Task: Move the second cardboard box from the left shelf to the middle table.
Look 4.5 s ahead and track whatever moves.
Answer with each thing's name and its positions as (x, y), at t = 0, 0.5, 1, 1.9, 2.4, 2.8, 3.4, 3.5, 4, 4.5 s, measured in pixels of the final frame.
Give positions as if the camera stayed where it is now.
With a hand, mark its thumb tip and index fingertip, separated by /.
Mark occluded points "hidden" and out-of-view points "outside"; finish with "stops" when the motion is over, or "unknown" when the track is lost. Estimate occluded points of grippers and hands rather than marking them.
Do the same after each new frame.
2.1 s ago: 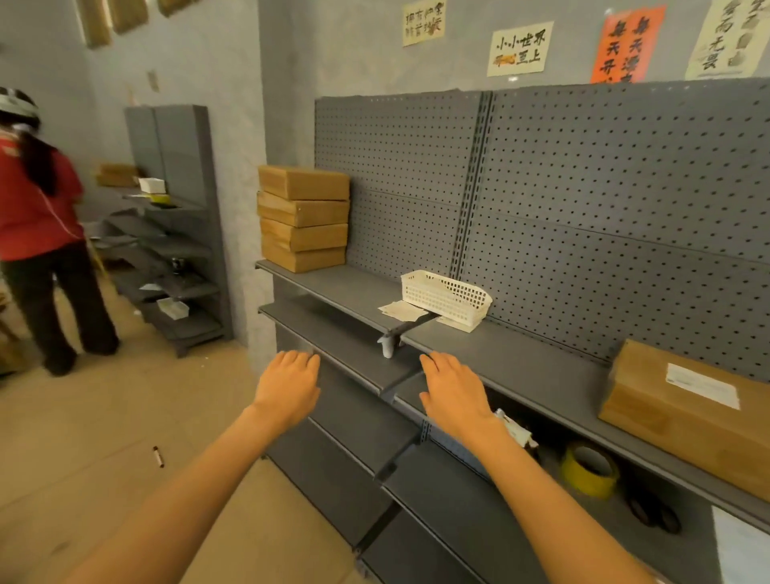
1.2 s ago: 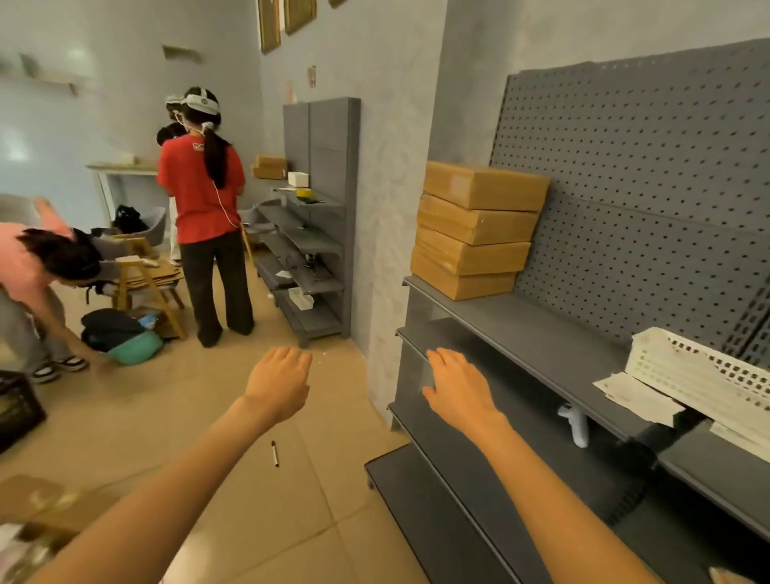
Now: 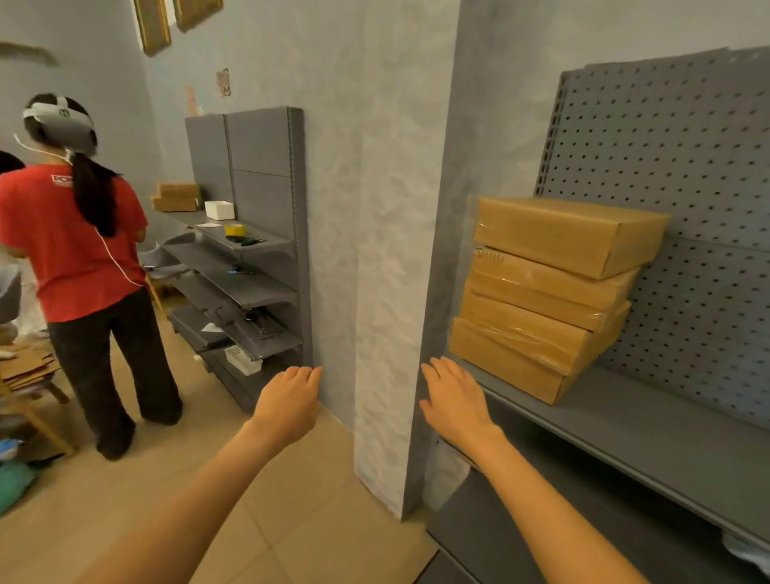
flat brown cardboard box: (570, 235) (570, 235) (570, 235) (565, 238) (581, 204) (650, 186) outside outside (748, 401) (698, 417)
left hand: (318, 396)/(319, 364) (369, 291)/(370, 264) (438, 200)/(440, 179) (510, 196)/(507, 214) (508, 196)/(511, 200) (552, 197)/(550, 197) (669, 279)/(661, 265) (697, 301)/(682, 288) (677, 374)/(648, 370) (647, 385)/(613, 385)
right hand: (422, 394)/(424, 364) (435, 298)/(442, 268) (522, 185)/(534, 155) (608, 205)/(640, 235) (614, 216)/(636, 222) (686, 218)/(746, 229) outside outside outside outside

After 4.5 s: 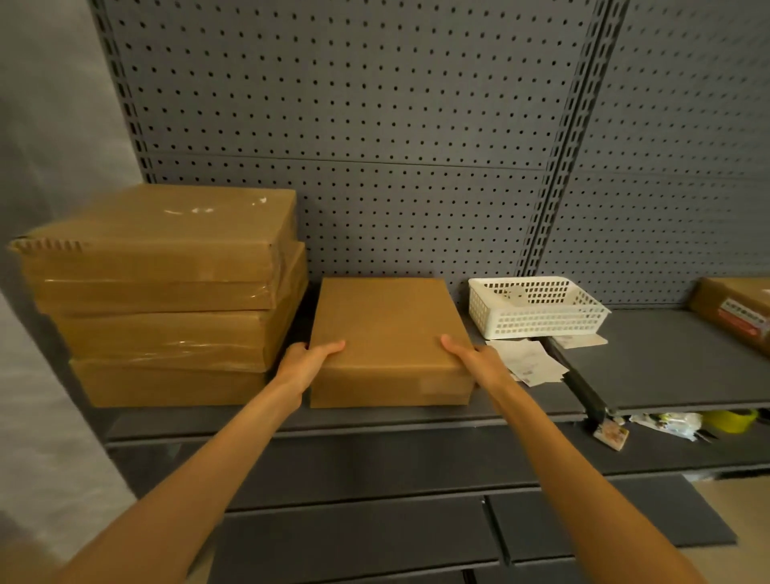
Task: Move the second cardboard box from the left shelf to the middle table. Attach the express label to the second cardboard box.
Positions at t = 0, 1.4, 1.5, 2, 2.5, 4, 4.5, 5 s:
white printed express label: (527, 360) (527, 360) (527, 360) (525, 362) (521, 329) (476, 272) (458, 305) (461, 310)
left hand: (344, 334)/(319, 343) (448, 309)/(445, 299) (451, 307)/(447, 302) (450, 299)/(445, 301) (446, 295)/(448, 298) (446, 288)/(454, 291) (448, 291)/(454, 290) (453, 292)/(458, 293)
right hand: (442, 334)/(451, 347) (540, 356)/(546, 360) (547, 358)/(560, 367) (543, 372)/(554, 372) (543, 338)/(556, 340) (489, 285)/(502, 285) (472, 285)/(474, 279) (458, 286)/(451, 289)

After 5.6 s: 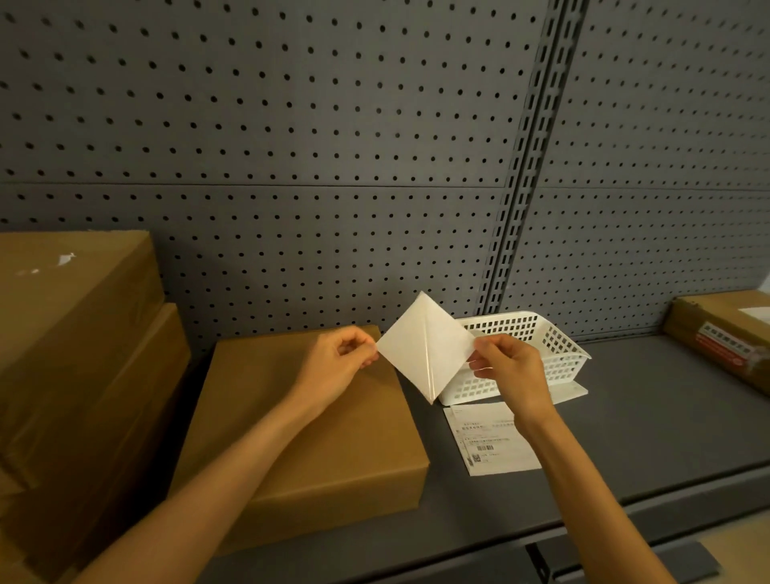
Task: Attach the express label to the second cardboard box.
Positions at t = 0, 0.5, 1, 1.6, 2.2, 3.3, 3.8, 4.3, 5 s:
white printed express label: (445, 347) (485, 334) (524, 328) (562, 351) (554, 346) (374, 322) (317, 336) (296, 359) (304, 373)
translucent label backing paper: (404, 346) (406, 327) (431, 308) (449, 307) (461, 328) (462, 342) stops
left hand: (371, 346)/(379, 353) (355, 326)/(363, 332) (377, 305)/(385, 310) (429, 317)/(433, 322) (448, 333)/(437, 337) (358, 329)/(368, 333) (286, 333)/(301, 330) (269, 362)/(273, 374) (241, 369)/(251, 362)
right hand: (480, 340)/(470, 348) (537, 335)/(525, 344) (582, 340)/(568, 346) (609, 361)/(598, 365) (595, 351)/(583, 358) (368, 355)/(354, 343) (346, 336)/(353, 332) (319, 361)/(330, 383) (327, 373)/(335, 391)

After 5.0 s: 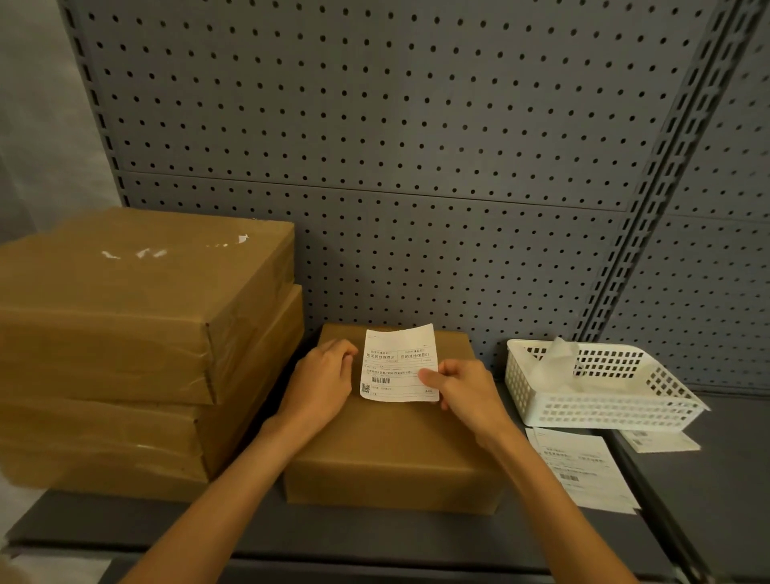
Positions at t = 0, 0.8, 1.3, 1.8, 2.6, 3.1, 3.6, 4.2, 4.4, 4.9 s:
white printed express label: (399, 364) (402, 367) (401, 366) (403, 368) (400, 372) (401, 373) (399, 379) stops
left hand: (347, 350)/(354, 346) (376, 379)/(380, 353) (379, 380)/(385, 352) (385, 393)/(393, 390) (403, 420)/(407, 376) (402, 420)/(409, 378) (392, 401)/(400, 364) (368, 388)/(368, 355) (368, 388)/(367, 355) (372, 383)/(369, 352)
right hand: (421, 367)/(425, 386) (419, 371)/(428, 390) (421, 366)/(425, 384) (420, 369)/(425, 385) (425, 368)/(428, 389) (427, 371)/(432, 393) (423, 382)/(420, 367) (372, 376)/(375, 345) (383, 375)/(386, 348) (424, 377)/(425, 350)

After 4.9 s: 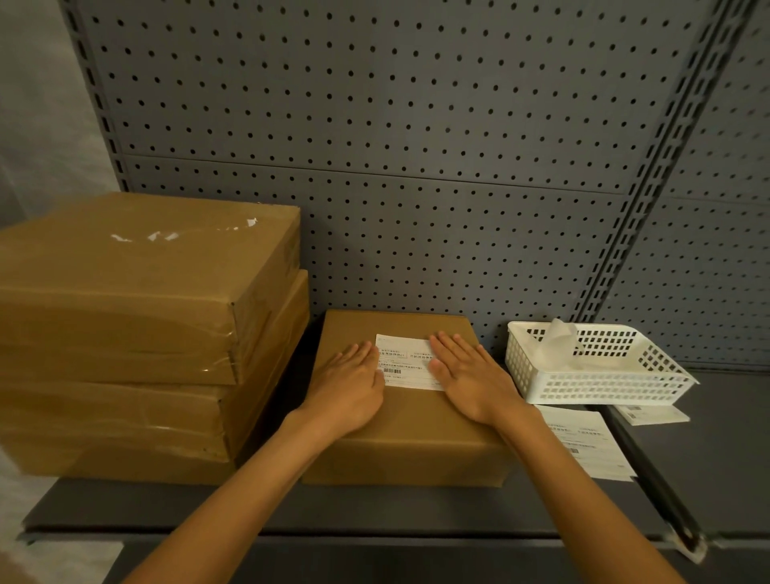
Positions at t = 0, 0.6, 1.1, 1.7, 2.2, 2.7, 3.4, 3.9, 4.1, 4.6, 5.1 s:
left hand: (382, 364)/(376, 335) (408, 354)/(407, 328) (385, 349)/(382, 322) (384, 347)/(380, 321) (384, 348)/(380, 322) (383, 348)/(380, 323) (385, 348)/(381, 322) (433, 354)/(428, 327) (414, 356)/(410, 329) (388, 357)/(386, 331) (375, 387)/(378, 352)
right hand: (431, 358)/(431, 333) (432, 358)/(431, 332) (418, 347)/(419, 322) (419, 359)/(424, 333) (438, 416)/(434, 375) (412, 404)/(401, 370) (419, 367)/(419, 337) (435, 367)/(435, 338) stops

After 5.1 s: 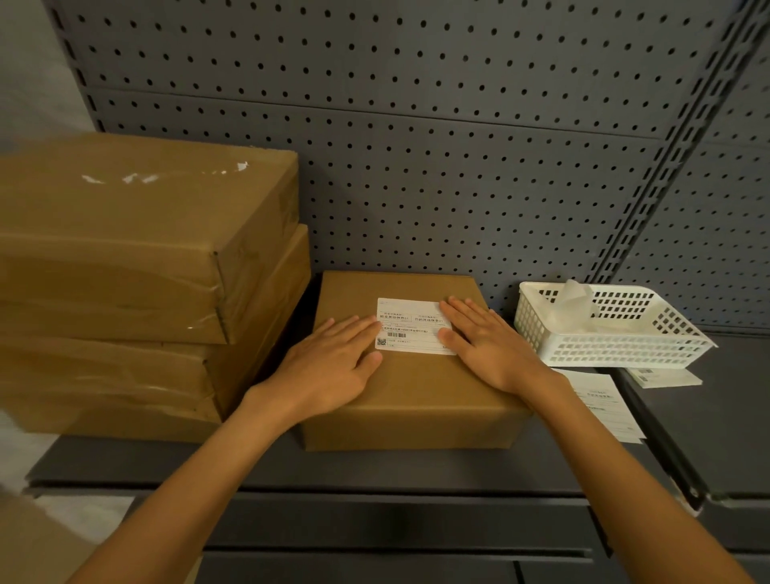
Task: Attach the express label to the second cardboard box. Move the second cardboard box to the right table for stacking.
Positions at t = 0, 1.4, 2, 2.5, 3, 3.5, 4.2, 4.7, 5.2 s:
flat brown cardboard box: (409, 364) (444, 338) outside hidden hidden hidden hidden outside outside
white printed express label: (414, 326) (455, 310) outside hidden hidden hidden hidden outside outside
left hand: (381, 348)/(383, 312) (376, 338)/(354, 315) outside unknown
right hand: (440, 328)/(439, 298) (529, 370)/(539, 360) outside unknown

